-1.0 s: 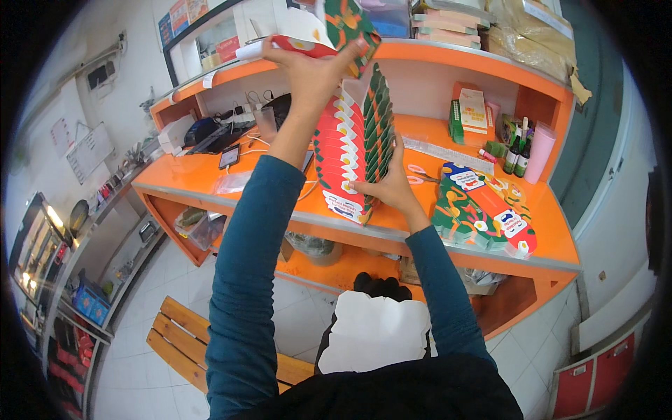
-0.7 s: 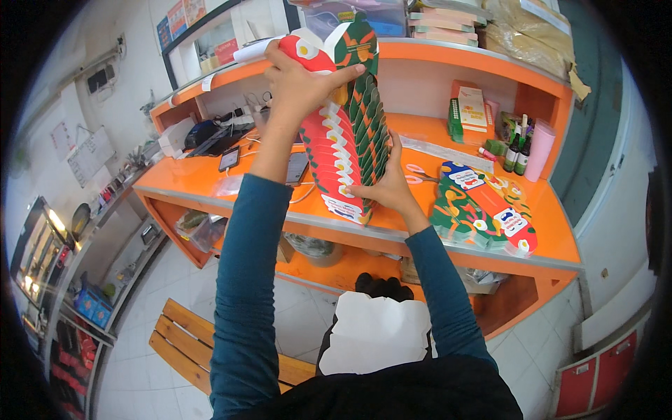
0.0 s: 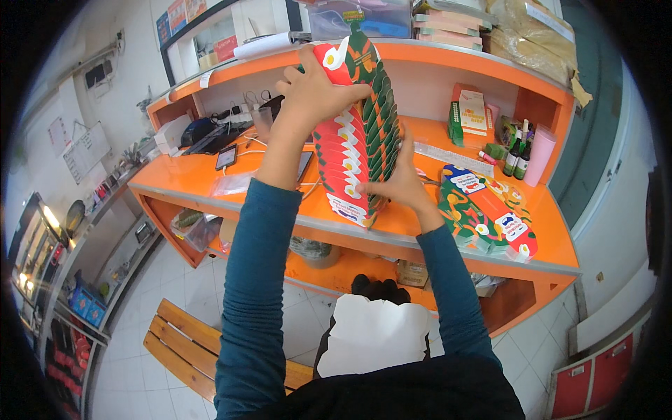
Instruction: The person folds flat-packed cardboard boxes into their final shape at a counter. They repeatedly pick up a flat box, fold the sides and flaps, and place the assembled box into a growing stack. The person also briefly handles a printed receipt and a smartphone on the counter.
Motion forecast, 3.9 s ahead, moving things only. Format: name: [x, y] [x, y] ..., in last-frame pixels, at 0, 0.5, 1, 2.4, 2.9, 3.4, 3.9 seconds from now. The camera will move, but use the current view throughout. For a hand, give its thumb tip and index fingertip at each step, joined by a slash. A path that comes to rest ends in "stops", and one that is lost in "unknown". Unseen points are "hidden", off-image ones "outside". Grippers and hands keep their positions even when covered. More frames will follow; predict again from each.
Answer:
assembled colorful cardboard box: [342, 65] [353, 65] [365, 79] hidden hidden hidden hidden
colorful box blank with white inside: [375, 335] [375, 335] [375, 335] [368, 332] [363, 308] [349, 312] [358, 316]
left hand: [369, 96]/[304, 51] [329, 44]/[318, 48] [331, 72]/[328, 56] [348, 336]/[334, 307] [371, 355]/[368, 324] [356, 371]/[351, 364] [350, 359]/[343, 353]
right hand: [357, 184]/[402, 121] [367, 81]/[384, 42] [389, 90]/[396, 65] [394, 360]/[385, 342] [389, 360]/[377, 351] [380, 330]/[372, 313] [416, 339]/[375, 307]

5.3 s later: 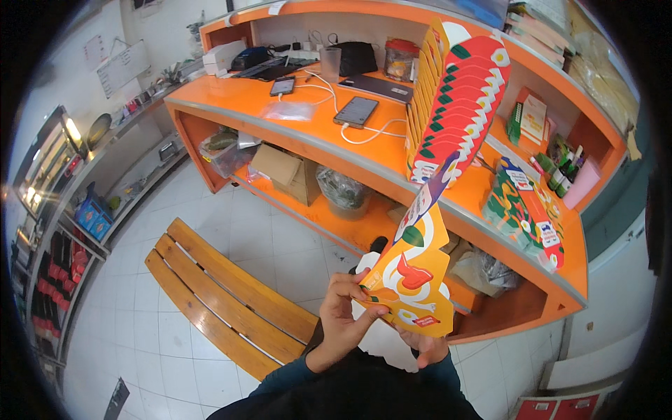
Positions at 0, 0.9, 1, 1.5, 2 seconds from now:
colorful box blank with white inside: [412, 268] [399, 286] [399, 279] [400, 286] [414, 295]
left hand: [389, 311]/[363, 292] [383, 288]/[388, 254] [385, 287]/[391, 259] [378, 276]/[382, 261] [384, 294]/[389, 286]
right hand: [419, 338]/[410, 292] [406, 305]/[398, 282] [408, 300]/[405, 274] [407, 301]/[409, 277] [425, 304]/[426, 271]

